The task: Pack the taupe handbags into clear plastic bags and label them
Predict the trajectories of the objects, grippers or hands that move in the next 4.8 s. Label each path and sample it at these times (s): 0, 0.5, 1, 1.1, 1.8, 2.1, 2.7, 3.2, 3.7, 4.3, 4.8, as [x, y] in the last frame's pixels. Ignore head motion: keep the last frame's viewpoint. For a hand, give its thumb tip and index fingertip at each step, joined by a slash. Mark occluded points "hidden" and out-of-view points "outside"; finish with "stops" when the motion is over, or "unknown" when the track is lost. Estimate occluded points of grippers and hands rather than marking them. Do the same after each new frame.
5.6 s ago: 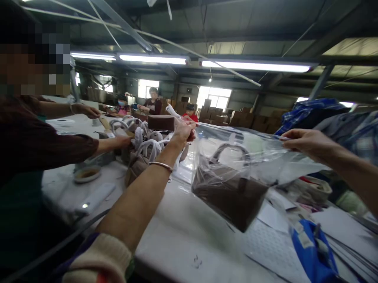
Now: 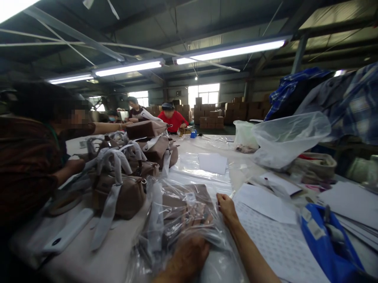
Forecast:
taupe handbag: [184, 211] [186, 206] [189, 211] [188, 210] [184, 196] [182, 201] stops
clear plastic bag: [184, 232] [185, 227] [183, 237] [181, 235] [175, 225] [163, 232] [170, 241] [170, 241] [186, 229] [186, 226] [183, 213]
sheet of printed labels: [278, 244] [278, 244] [278, 244] [278, 244] [278, 244] [278, 244] [278, 244] [278, 244] [278, 244] [262, 243] [269, 246]
left hand: [208, 240]/[214, 221] [209, 250]/[205, 221] outside/[142, 258] [145, 282]/[147, 260] outside [134, 271]/[137, 257] outside [136, 238]/[135, 244] [169, 227]/[172, 208] [211, 258]/[219, 242] [241, 214]/[240, 204]
right hand: [216, 193]/[216, 198] [234, 194]/[236, 195] [173, 237]/[158, 221] [177, 227]/[165, 213] [174, 212]/[168, 202] [197, 275]/[184, 264] [251, 275]/[242, 270] outside outside [268, 230]/[260, 213] [259, 222]/[253, 211]

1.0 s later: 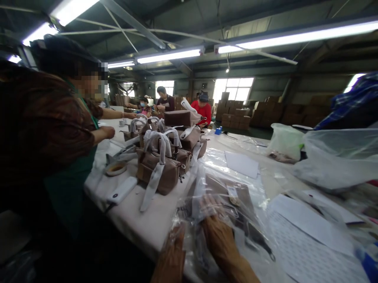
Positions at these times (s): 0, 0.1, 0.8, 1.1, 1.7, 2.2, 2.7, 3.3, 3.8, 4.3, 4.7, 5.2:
taupe handbag: [226, 203] [222, 202] [219, 188] [216, 192] stops
clear plastic bag: [223, 224] [219, 222] [213, 211] [212, 214] [220, 224] [220, 224] [222, 218] [224, 215] [216, 202] stops
sheet of printed labels: [310, 255] [310, 255] [310, 255] [310, 255] [310, 255] [310, 255] [310, 255] [302, 257] [315, 262] [312, 264] [323, 264] [315, 265]
left hand: [179, 247]/[184, 229] [183, 248]/[186, 231] [194, 260]/[198, 255] [182, 237]/[186, 227] [158, 242]/[168, 247] [183, 211]/[180, 215] [205, 211]/[209, 195] [255, 252]/[266, 242] [281, 222]/[278, 212] [294, 238]/[291, 232] [305, 241]/[307, 244] [310, 245]/[313, 241]
right hand: [211, 221]/[197, 203] [213, 213]/[201, 198] [211, 200]/[204, 189] [249, 262]/[245, 249] outside/[287, 276] outside outside [313, 248]/[302, 228] [301, 237]/[293, 224] [325, 227]/[319, 225] [333, 226]/[327, 227] [320, 240]/[317, 241]

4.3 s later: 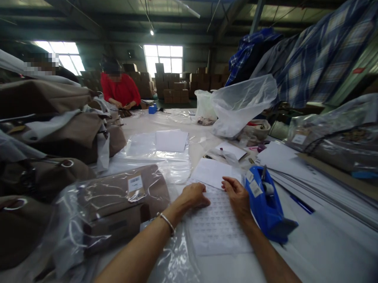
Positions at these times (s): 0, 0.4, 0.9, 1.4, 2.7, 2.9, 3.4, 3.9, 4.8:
sheet of printed labels: [219, 222] [222, 222] [219, 224] [217, 229] [219, 230] [218, 231] [217, 229] [217, 223] [218, 222]
left hand: [207, 205]/[206, 199] [212, 207]/[215, 205] [213, 212]/[218, 201] [216, 204]/[216, 203] [217, 212]/[216, 206] [215, 212]/[216, 207] [213, 210]/[213, 206] [217, 203]/[215, 201] [221, 202]/[221, 203]
right hand: [225, 181]/[223, 179] [227, 182]/[225, 182] [222, 196]/[220, 198] [220, 202]/[218, 201] [222, 204]/[217, 206] [222, 203]/[219, 207] [224, 198]/[218, 201] [222, 201]/[218, 201] [225, 199]/[220, 203]

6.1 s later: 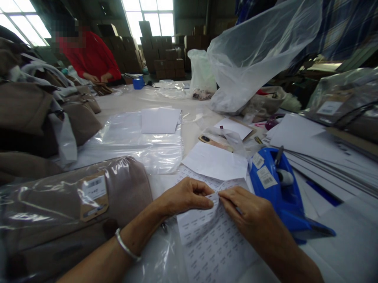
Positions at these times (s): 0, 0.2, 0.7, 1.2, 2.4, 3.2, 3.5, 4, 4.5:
clear plastic bag: [80, 233] [80, 233] [80, 233] [80, 233] [80, 233] [86, 231] [94, 220] [100, 216] [113, 217]
sheet of printed labels: [211, 234] [212, 235] [213, 234] [213, 234] [164, 265] stops
left hand: [216, 208]/[218, 203] [216, 209]/[216, 204] [215, 209]/[217, 206] [214, 209]/[218, 205] [143, 255]/[157, 256] outside [56, 265]/[51, 254] [62, 260]/[59, 252] [64, 275]/[51, 258]
right hand: [225, 199]/[217, 201] [225, 200]/[218, 205] [223, 201]/[220, 209] [223, 199]/[220, 204] outside outside outside outside outside/[23, 197]

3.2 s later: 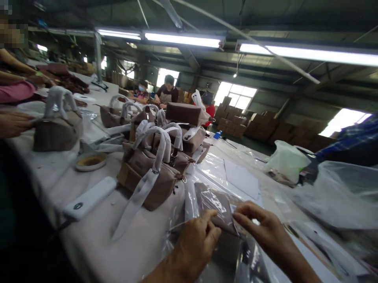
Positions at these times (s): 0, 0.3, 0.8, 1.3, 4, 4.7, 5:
taupe handbag: [216, 216] [212, 215] [209, 213] [212, 218] [216, 225] [219, 228] [221, 225]
clear plastic bag: [214, 232] [209, 227] [208, 226] [211, 234] [213, 248] [211, 254] [215, 252]
left hand: [219, 231]/[222, 214] [225, 244]/[226, 235] [224, 243]/[225, 237] [224, 255]/[227, 238] unknown
right hand: [233, 213]/[235, 220] [198, 180]/[203, 187] [192, 180]/[199, 185] [194, 184]/[195, 184] [202, 210]/[201, 199] [193, 208]/[200, 190] [198, 206]/[205, 189]

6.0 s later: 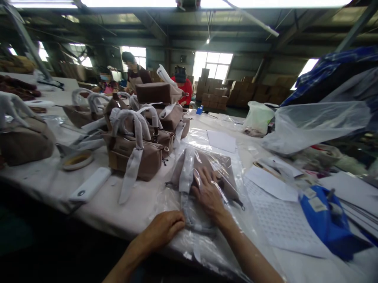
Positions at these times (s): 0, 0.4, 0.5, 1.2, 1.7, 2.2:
left hand: [185, 225]/[185, 230] [183, 240]/[184, 232] [183, 239]/[185, 231] [183, 239]/[184, 231] [184, 238]/[184, 232] [183, 239]/[195, 215]
right hand: [196, 182]/[193, 169] [200, 173]/[193, 165] [200, 177]/[194, 169] [207, 209]/[202, 207] [206, 214]/[198, 205] [202, 201]/[200, 203]

